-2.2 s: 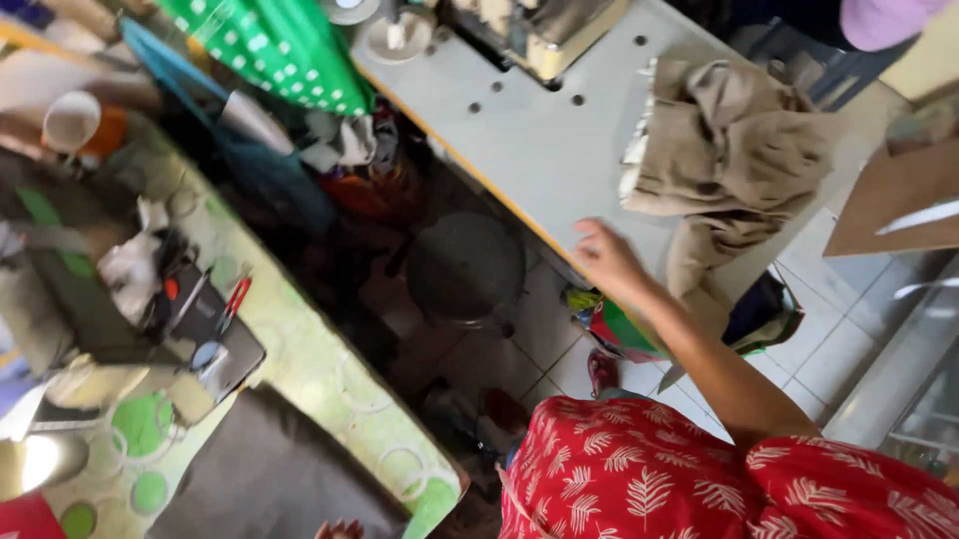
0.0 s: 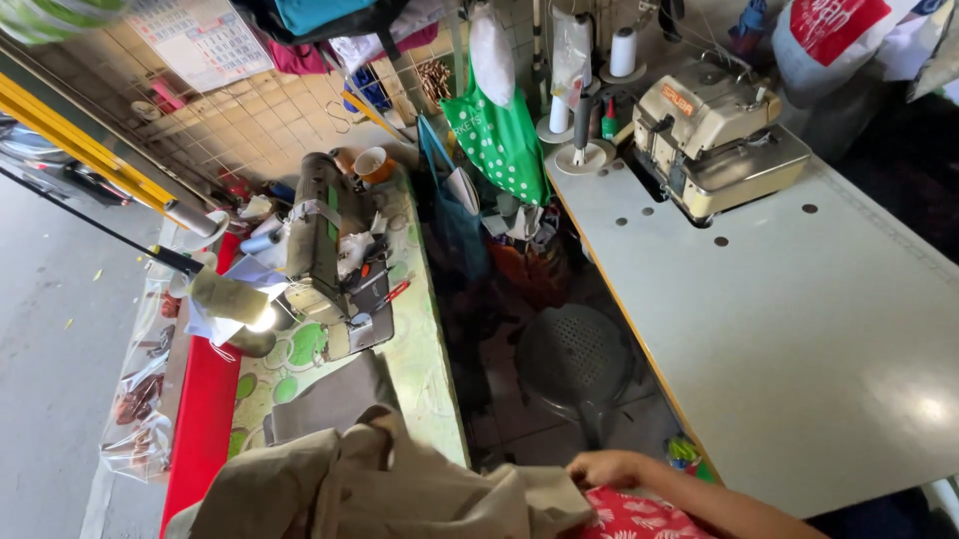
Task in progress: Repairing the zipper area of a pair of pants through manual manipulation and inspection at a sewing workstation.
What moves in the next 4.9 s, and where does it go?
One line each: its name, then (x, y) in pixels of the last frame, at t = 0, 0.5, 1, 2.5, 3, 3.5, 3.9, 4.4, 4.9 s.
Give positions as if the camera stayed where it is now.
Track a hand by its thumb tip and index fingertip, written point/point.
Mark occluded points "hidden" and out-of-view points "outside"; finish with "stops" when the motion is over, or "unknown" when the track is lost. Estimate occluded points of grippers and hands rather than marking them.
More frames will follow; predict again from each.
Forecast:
khaki pants with white lining: (387, 487) (285, 467) (350, 461) (354, 476) (339, 470) (309, 499) (299, 498) (272, 505) (280, 494)
right hand: (575, 492)/(560, 498) (411, 470)/(404, 454) (422, 454)/(406, 409) (388, 432)/(388, 438) (385, 471)/(376, 443) (398, 450)/(391, 448) (394, 445)/(393, 441) (380, 433)/(361, 433) (365, 424)/(367, 413)

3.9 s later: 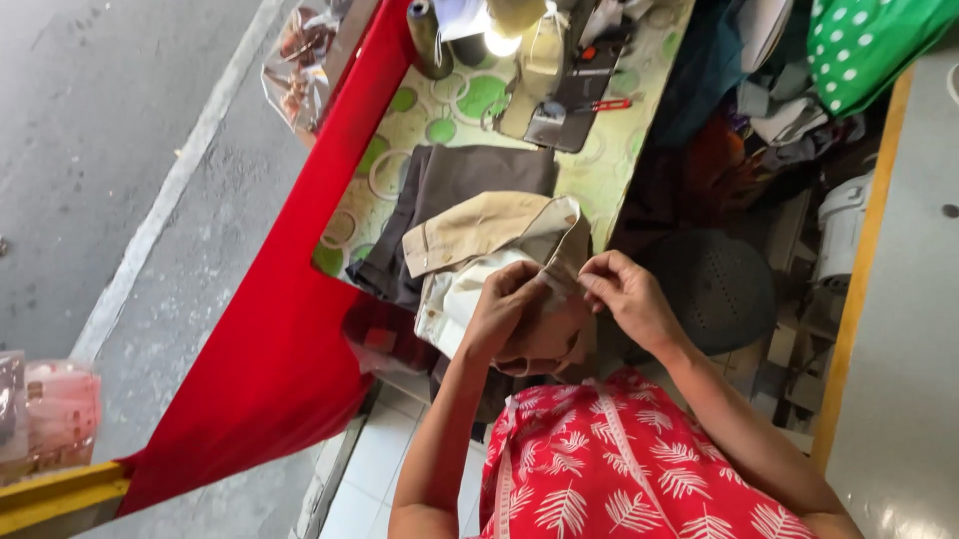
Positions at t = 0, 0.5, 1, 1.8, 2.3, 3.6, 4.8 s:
khaki pants with white lining: (502, 277) (496, 276) (499, 267) (490, 263) (480, 270) (500, 292) (427, 283)
left hand: (547, 278)/(553, 275) (532, 275)/(543, 273) (534, 295)/(537, 279) (500, 306)/(495, 291) (493, 306)/(496, 299) (564, 381)/(565, 365) (438, 287)/(451, 285)
right hand: (581, 280)/(580, 275) (583, 262)/(567, 250) (563, 239)/(571, 229) (561, 232)/(571, 219) (577, 315)/(582, 309) (596, 350)/(604, 349) (578, 254)/(557, 240)

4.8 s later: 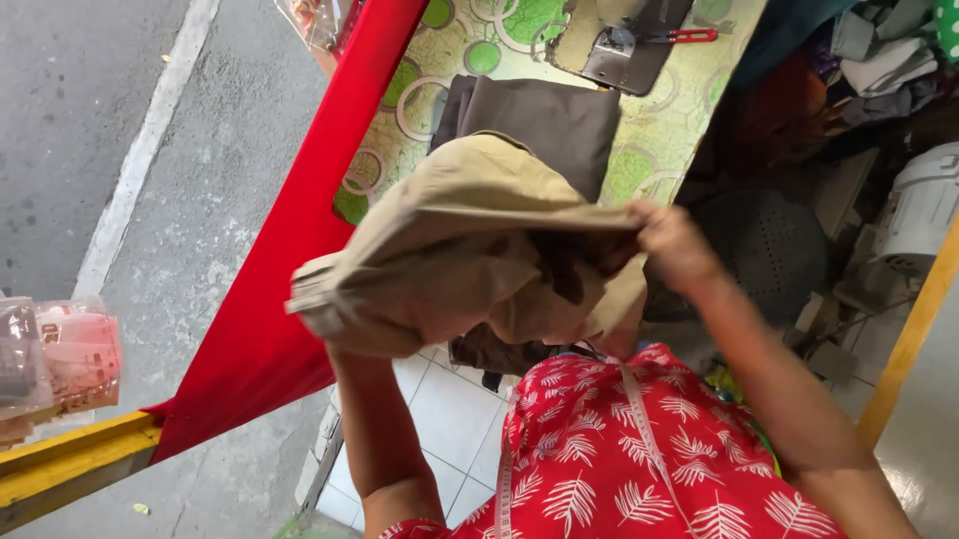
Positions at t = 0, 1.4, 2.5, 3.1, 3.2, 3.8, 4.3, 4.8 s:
khaki pants with white lining: (472, 252) (548, 203) (620, 150) (622, 106) (620, 100) (621, 99) (609, 104) (601, 97)
left hand: (485, 258)/(496, 253) (504, 275)/(504, 277) (587, 135)/(588, 131) (597, 116)/(589, 102) (609, 117)/(592, 95) (615, 101)/(611, 106) (579, 120)/(579, 128) (587, 130)/(592, 147)
right hand: (647, 229)/(624, 210) (545, 305)/(493, 295) (688, 92)/(666, 82) (671, 82)/(657, 66) (644, 100)/(630, 85) (637, 70)/(632, 66) (619, 111)/(605, 99) (632, 91)/(635, 101)

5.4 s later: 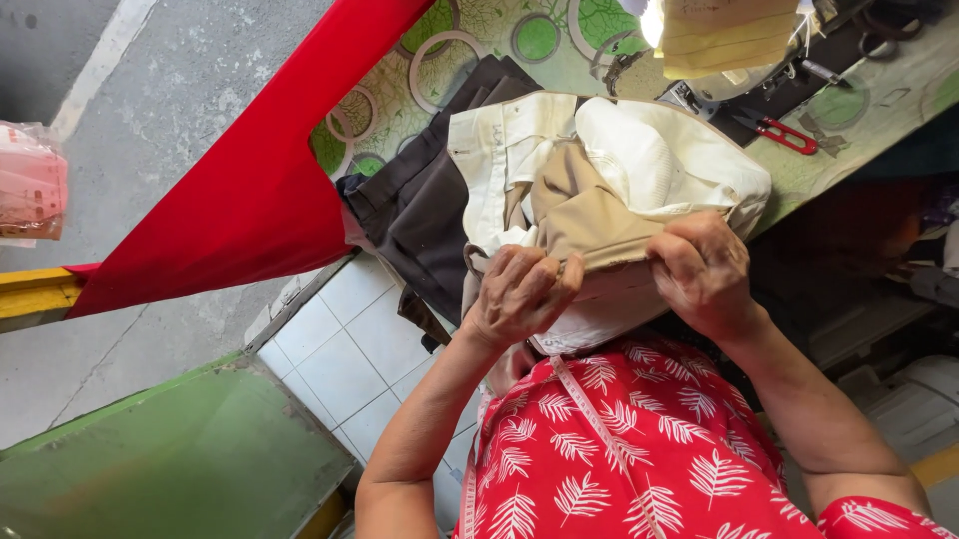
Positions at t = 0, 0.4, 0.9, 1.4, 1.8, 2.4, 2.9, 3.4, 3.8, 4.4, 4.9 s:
khaki pants with white lining: (599, 213) (605, 218) (617, 219) (629, 215) (626, 224) (641, 226) (634, 220) (646, 194) stops
red thread snips: (779, 133) (779, 133) (764, 132) (792, 141) (724, 228) (786, 128) (730, 171) (645, 224) stops
left hand: (574, 271)/(577, 257) (592, 259)/(594, 251) (581, 234)/(589, 242) (591, 223)/(598, 214) (613, 227)/(619, 210) (613, 219)/(625, 196) (626, 211)/(610, 179) (619, 216)/(608, 177) (609, 219)/(602, 179) (612, 220)/(603, 180) (617, 217)/(605, 176)
right hand: (653, 232)/(650, 242) (694, 200)/(682, 193) (760, 144)/(772, 114) (804, 152)/(804, 141) (702, 229)/(727, 201) (754, 148)/(760, 134) (716, 174)/(720, 166) (634, 226)/(633, 217) stops

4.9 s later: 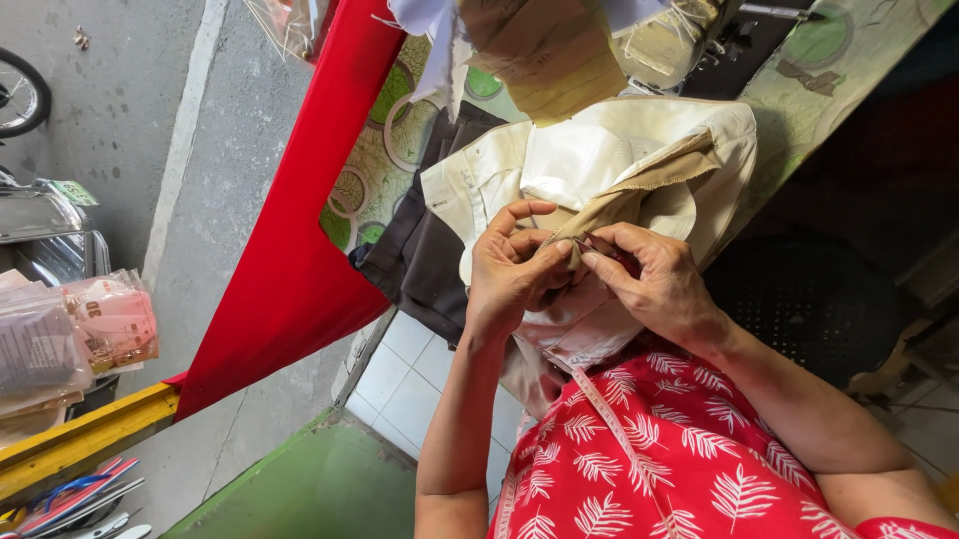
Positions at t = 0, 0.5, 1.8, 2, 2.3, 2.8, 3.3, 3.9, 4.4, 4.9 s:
left hand: (567, 248)/(549, 210) (573, 252)/(554, 210) (575, 254)/(555, 214) (577, 253)/(556, 214) (579, 255)/(558, 214) (577, 255)/(555, 217) (582, 256)/(560, 214) stops
right hand: (585, 251)/(584, 242) (584, 253)/(585, 251) (592, 255)/(593, 250) (591, 255)/(593, 252) (595, 248)/(596, 252) stops

